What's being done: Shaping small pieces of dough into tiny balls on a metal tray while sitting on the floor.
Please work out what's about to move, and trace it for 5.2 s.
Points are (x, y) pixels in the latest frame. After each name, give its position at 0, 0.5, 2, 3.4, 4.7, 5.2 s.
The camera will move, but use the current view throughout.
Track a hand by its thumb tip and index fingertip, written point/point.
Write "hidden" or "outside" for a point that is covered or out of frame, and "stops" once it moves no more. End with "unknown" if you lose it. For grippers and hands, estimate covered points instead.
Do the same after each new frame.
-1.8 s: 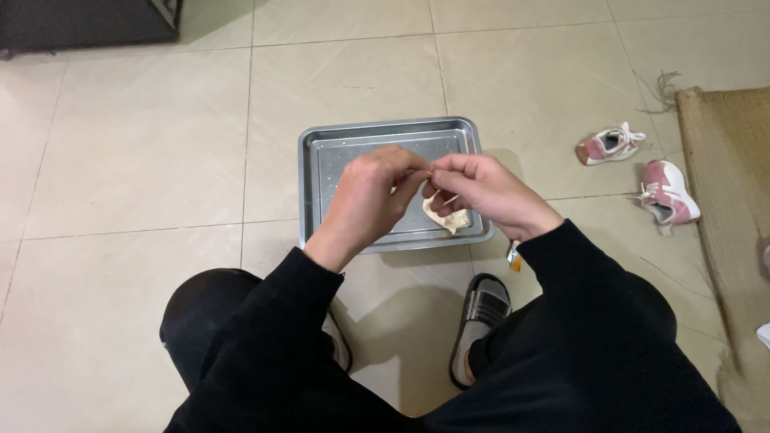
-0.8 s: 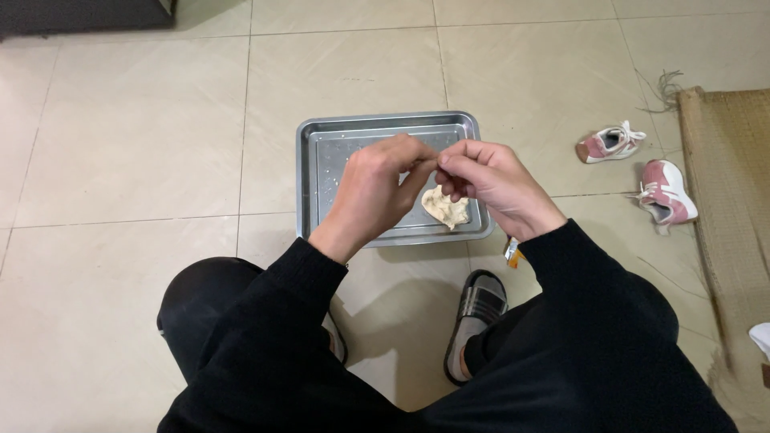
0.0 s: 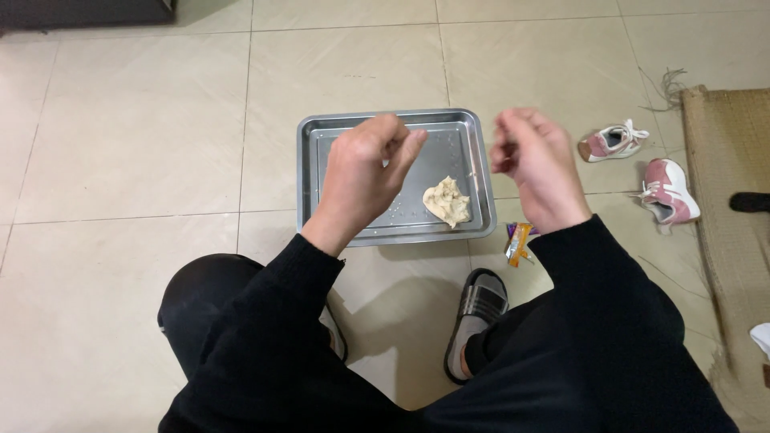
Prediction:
small piece of dough: (452, 152) (458, 151) (435, 158) (445, 147) (436, 154) (434, 154)
left hand: (417, 131)/(406, 148) (413, 130)/(405, 154) (424, 155)/(430, 151) (413, 134)/(406, 144) (427, 162)/(436, 148) (424, 160)/(434, 149)
right hand: (510, 114)/(500, 123) (465, 150)/(446, 152) (441, 159)/(431, 170) (455, 144)/(443, 158) (440, 153)/(430, 169) (438, 154)/(428, 175)

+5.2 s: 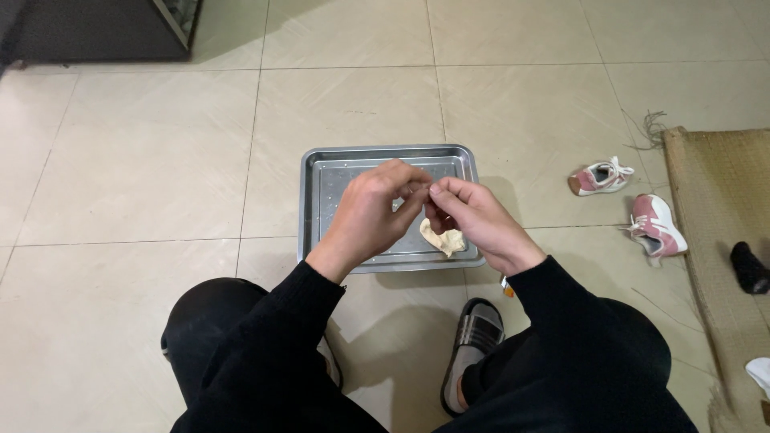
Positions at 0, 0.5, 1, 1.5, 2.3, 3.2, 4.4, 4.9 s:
small piece of dough: (430, 188) (440, 188) (445, 176) (447, 179) hidden (449, 195) (430, 186) (447, 196)
left hand: (420, 193)/(429, 183) (402, 174)/(404, 174) (407, 168)/(395, 190) (395, 175)/(406, 166) (405, 174)/(403, 181) (413, 170)/(393, 200) (423, 192)/(424, 194) (402, 166)/(394, 185)
right hand: (433, 188)/(424, 207) (445, 185)/(437, 198) (452, 174)/(442, 188) (455, 176)/(443, 188) (439, 192)/(433, 207) (456, 183)/(434, 175) (436, 189)/(421, 190) (445, 184)/(434, 196)

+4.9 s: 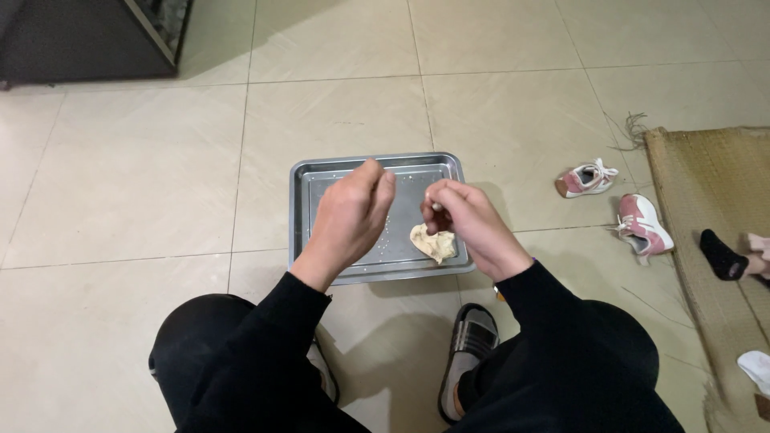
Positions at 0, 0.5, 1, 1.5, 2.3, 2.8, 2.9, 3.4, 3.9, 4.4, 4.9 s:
small piece of dough: (434, 204) (433, 187) (431, 189) (420, 202) (415, 211) (425, 213) (427, 206) (422, 195) (427, 199) (425, 200) (417, 204)
left hand: (388, 176)/(382, 195) (399, 188)/(391, 193) (396, 184)/(381, 214) (411, 208)/(423, 198) (405, 205)/(412, 204) (385, 184)/(388, 186) (384, 175)/(383, 189) (403, 191)/(387, 213) (401, 190)/(385, 220) (401, 196)/(388, 220) (410, 212)/(414, 211)
right hand: (432, 193)/(422, 205) (440, 178)/(423, 188) (436, 191)/(429, 184) (422, 203)/(410, 186) (418, 201)/(396, 195) (421, 201)/(415, 216) (426, 196)/(416, 210) (428, 192)/(411, 197) (432, 194)/(421, 194) (428, 198)/(416, 194) (421, 211)/(407, 197)

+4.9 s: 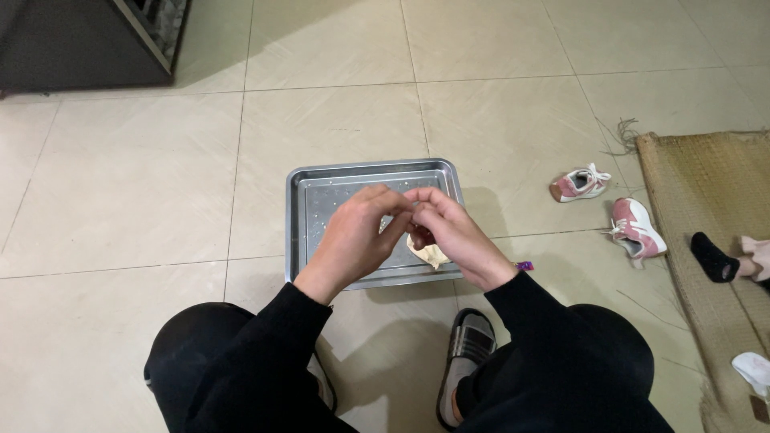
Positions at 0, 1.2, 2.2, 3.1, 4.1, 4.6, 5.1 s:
small piece of dough: (413, 210) (411, 204) hidden hidden (462, 185) (448, 194) (434, 203)
left hand: (406, 219)/(410, 217) (401, 192)/(401, 207) (377, 177)/(375, 197) (391, 199)/(390, 201) (395, 205)/(381, 225) (392, 207)/(381, 220) (390, 209)/(395, 208)
right hand: (416, 217)/(403, 203) (431, 190)/(414, 201) (540, 149)/(529, 171) (497, 156)/(488, 176) (467, 174)/(461, 200) (453, 183)/(448, 202) (443, 190)/(439, 201)

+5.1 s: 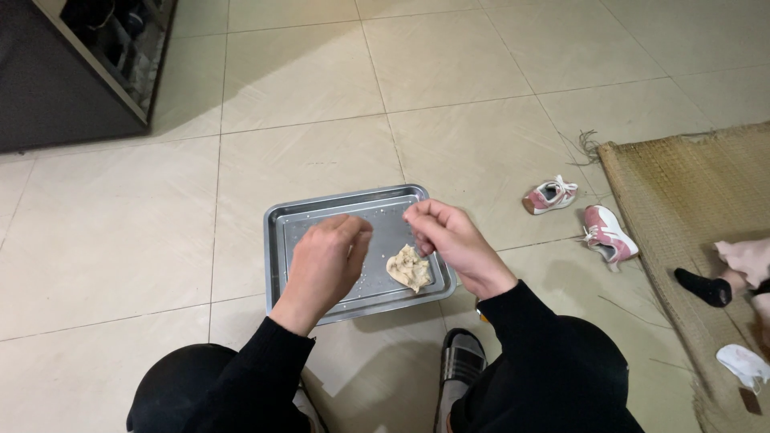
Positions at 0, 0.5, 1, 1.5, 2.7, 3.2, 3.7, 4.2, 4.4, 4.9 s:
small piece of dough: (403, 226) (391, 235) hidden hidden hidden (389, 235) hidden hidden hidden hidden
left hand: (363, 235)/(367, 234) (385, 246)/(390, 227) (379, 238)/(381, 236) (365, 220)/(365, 228) (374, 231)/(381, 220) (380, 238)/(383, 240) (364, 222)/(363, 232) (355, 215)/(355, 222) (359, 217)/(358, 229) (358, 221)/(363, 219)
right hand: (411, 213)/(408, 224) (394, 238)/(392, 243) (396, 240)/(400, 253) (414, 214)/(407, 227) (401, 223)/(396, 227) (393, 235)/(391, 242) (422, 204)/(418, 224) (472, 184)/(467, 197) (456, 188)/(449, 195) (441, 188)/(434, 194)

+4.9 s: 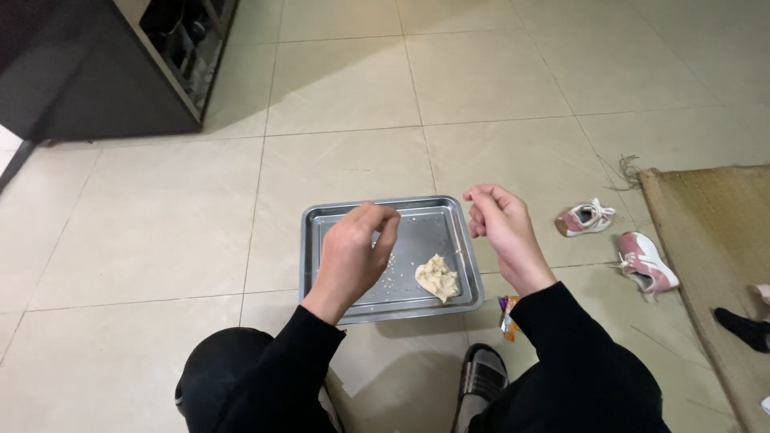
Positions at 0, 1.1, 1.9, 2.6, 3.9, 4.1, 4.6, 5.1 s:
left hand: (393, 218)/(398, 217) (372, 197)/(357, 211) (369, 216)/(355, 233) (373, 217)/(360, 234) (385, 223)/(391, 215) (388, 226)/(392, 219) (380, 210)/(383, 221) (382, 217)/(368, 238)
right hand: (475, 193)/(468, 199) (445, 188)/(439, 206) (417, 189)/(416, 214) (414, 201)/(418, 220) (401, 214)/(400, 226) (402, 211)/(403, 225) (412, 211)/(413, 227) (424, 189)/(423, 216)

